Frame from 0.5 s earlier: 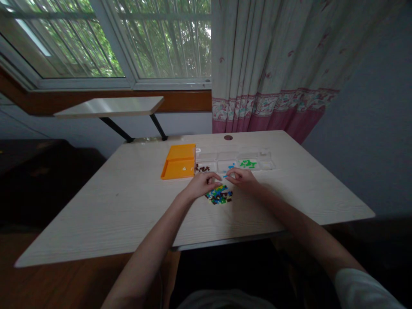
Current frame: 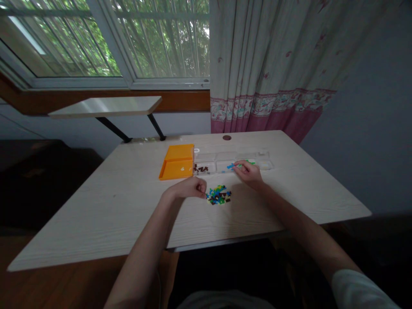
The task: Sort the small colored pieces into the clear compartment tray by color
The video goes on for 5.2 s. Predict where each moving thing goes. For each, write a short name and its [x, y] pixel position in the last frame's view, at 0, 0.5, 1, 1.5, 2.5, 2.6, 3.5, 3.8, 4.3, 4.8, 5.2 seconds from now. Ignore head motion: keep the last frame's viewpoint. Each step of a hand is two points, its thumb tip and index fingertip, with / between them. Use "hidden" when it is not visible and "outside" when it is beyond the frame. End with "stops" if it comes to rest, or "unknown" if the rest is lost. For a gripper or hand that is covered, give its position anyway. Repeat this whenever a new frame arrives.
small brown piece: hidden [207, 187] [210, 186] [220, 181] [212, 167] [212, 166] [197, 163] hidden hidden hidden hidden
left hand: [208, 199]/[202, 196] [206, 187]/[204, 189] [206, 185]/[209, 187] [219, 184]/[220, 183] [209, 170]/[209, 170] [209, 170]/[209, 169] [197, 165]/[196, 167] [207, 169]/[206, 171] [221, 183]/[220, 182] [220, 182]/[220, 182] [218, 181]/[218, 181]
right hand: [234, 167]/[234, 166] [238, 163]/[237, 162] [232, 170]/[230, 170] [222, 185]/[220, 183] [226, 186]/[223, 184] [226, 186]/[223, 185] [227, 186]/[226, 186] [225, 182]/[225, 182] stops

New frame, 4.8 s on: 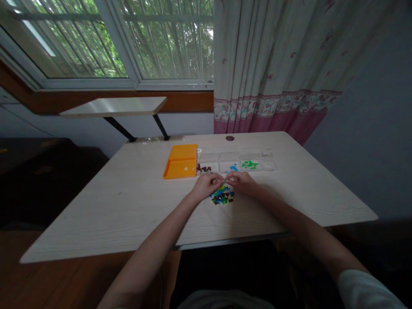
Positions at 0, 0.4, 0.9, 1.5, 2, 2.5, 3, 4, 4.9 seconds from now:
small light blue piece: [225, 180] [226, 178] [236, 167] hidden hidden hidden hidden hidden hidden
small green piece: hidden hidden [242, 168] [250, 162] hidden hidden hidden hidden hidden
small green piece: hidden hidden hidden hidden hidden hidden [243, 167] [252, 163] hidden
left hand: [223, 182]/[223, 182] [221, 181]/[221, 180] [212, 190]/[216, 189] [212, 186]/[216, 188] [220, 182]/[220, 181] [218, 183]/[219, 179] [210, 197]/[211, 195] [209, 189]/[209, 189] [222, 182]/[222, 182]
right hand: [226, 181]/[226, 181] [228, 179]/[228, 179] [237, 168]/[236, 167] [252, 163]/[251, 162] [223, 184]/[223, 182] [226, 181]/[225, 180] [239, 167]/[239, 166] [253, 162]/[253, 162] [224, 183]/[224, 179]

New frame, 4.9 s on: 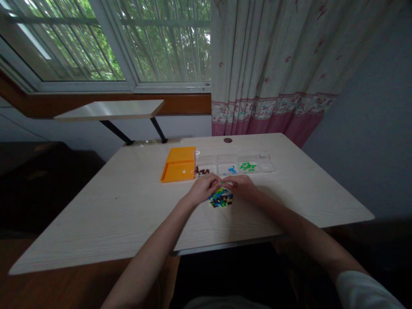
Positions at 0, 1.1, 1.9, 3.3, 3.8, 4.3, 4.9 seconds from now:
small light blue piece: [221, 182] [234, 170] hidden hidden hidden hidden hidden
right hand: [223, 186]/[222, 182] [236, 171]/[235, 169] [248, 162]/[248, 160] [232, 174]/[229, 173] [232, 175]/[229, 174] [256, 161]/[254, 161] [243, 168]/[241, 167]

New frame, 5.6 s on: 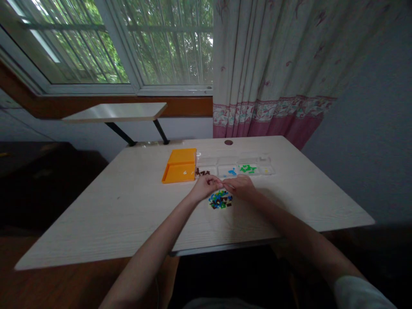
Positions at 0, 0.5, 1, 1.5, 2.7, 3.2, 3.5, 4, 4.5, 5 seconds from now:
small light blue piece: hidden hidden hidden hidden hidden [223, 182] [229, 177] [234, 173] hidden hidden
small green piece: hidden hidden hidden hidden hidden hidden hidden hidden [241, 172] [251, 166]
left hand: [223, 185]/[220, 186] [218, 186]/[219, 186] [215, 187]/[215, 188] [211, 186]/[214, 187] [224, 182]/[223, 185] [222, 184]/[222, 185] [219, 186]/[221, 185] [219, 191]/[221, 192] stops
right hand: [225, 184]/[223, 183] [229, 176]/[229, 176] [235, 174]/[234, 173] [268, 165]/[267, 165] [224, 184]/[224, 183] [224, 185]/[224, 183] [230, 177]/[230, 178] [236, 174]/[235, 173] [238, 172]/[238, 171] [253, 166]/[252, 165]

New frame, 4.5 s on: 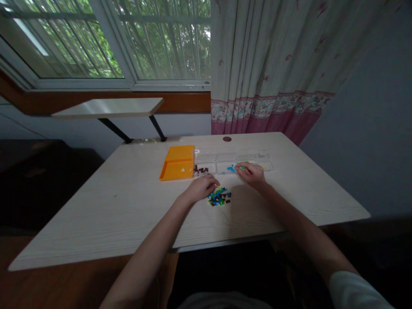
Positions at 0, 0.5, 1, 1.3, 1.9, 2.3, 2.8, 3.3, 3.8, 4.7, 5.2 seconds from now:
small green piece: [239, 168] [249, 162] hidden hidden hidden hidden hidden hidden hidden hidden hidden
left hand: [215, 187]/[219, 186] [216, 187]/[217, 187] [221, 179]/[220, 179] [223, 180]/[220, 180] [223, 181]/[220, 182] [222, 180]/[220, 181] [217, 186]/[220, 186] [212, 187]/[217, 188] [211, 188]/[219, 191] [220, 184]/[220, 183] [219, 181]/[221, 180]
right hand: [237, 169]/[236, 168] [251, 162]/[251, 162] [226, 176]/[226, 174] [223, 180]/[223, 179] [224, 180]/[222, 180] [225, 179]/[224, 178] [224, 187]/[223, 186] [225, 188]/[222, 188] [230, 186]/[225, 187] [221, 180]/[222, 182] [221, 179]/[221, 180]

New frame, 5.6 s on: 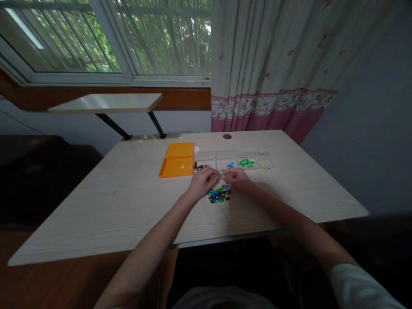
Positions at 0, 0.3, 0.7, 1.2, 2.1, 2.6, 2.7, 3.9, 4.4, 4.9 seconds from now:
small light blue piece: [222, 176] [227, 172] [231, 167] hidden hidden hidden hidden hidden hidden hidden
small light blue piece: hidden hidden hidden hidden hidden [221, 177] [221, 177] [221, 177] [231, 166] [231, 167]
left hand: [218, 177]/[219, 176] [217, 179]/[221, 177] [214, 184]/[223, 185] [214, 184]/[221, 184] [214, 182]/[216, 183] [221, 179]/[219, 178] [222, 180]/[219, 178] [221, 178]/[219, 180] [216, 186]/[224, 186] [219, 187]/[223, 187]
right hand: [221, 177]/[221, 178] [228, 173]/[227, 172] [233, 168]/[231, 168] [237, 166]/[235, 165] [235, 172]/[232, 170] [223, 179]/[222, 178] [222, 179]/[222, 178] [222, 180]/[221, 178] [232, 168]/[231, 167] [233, 168]/[231, 167]

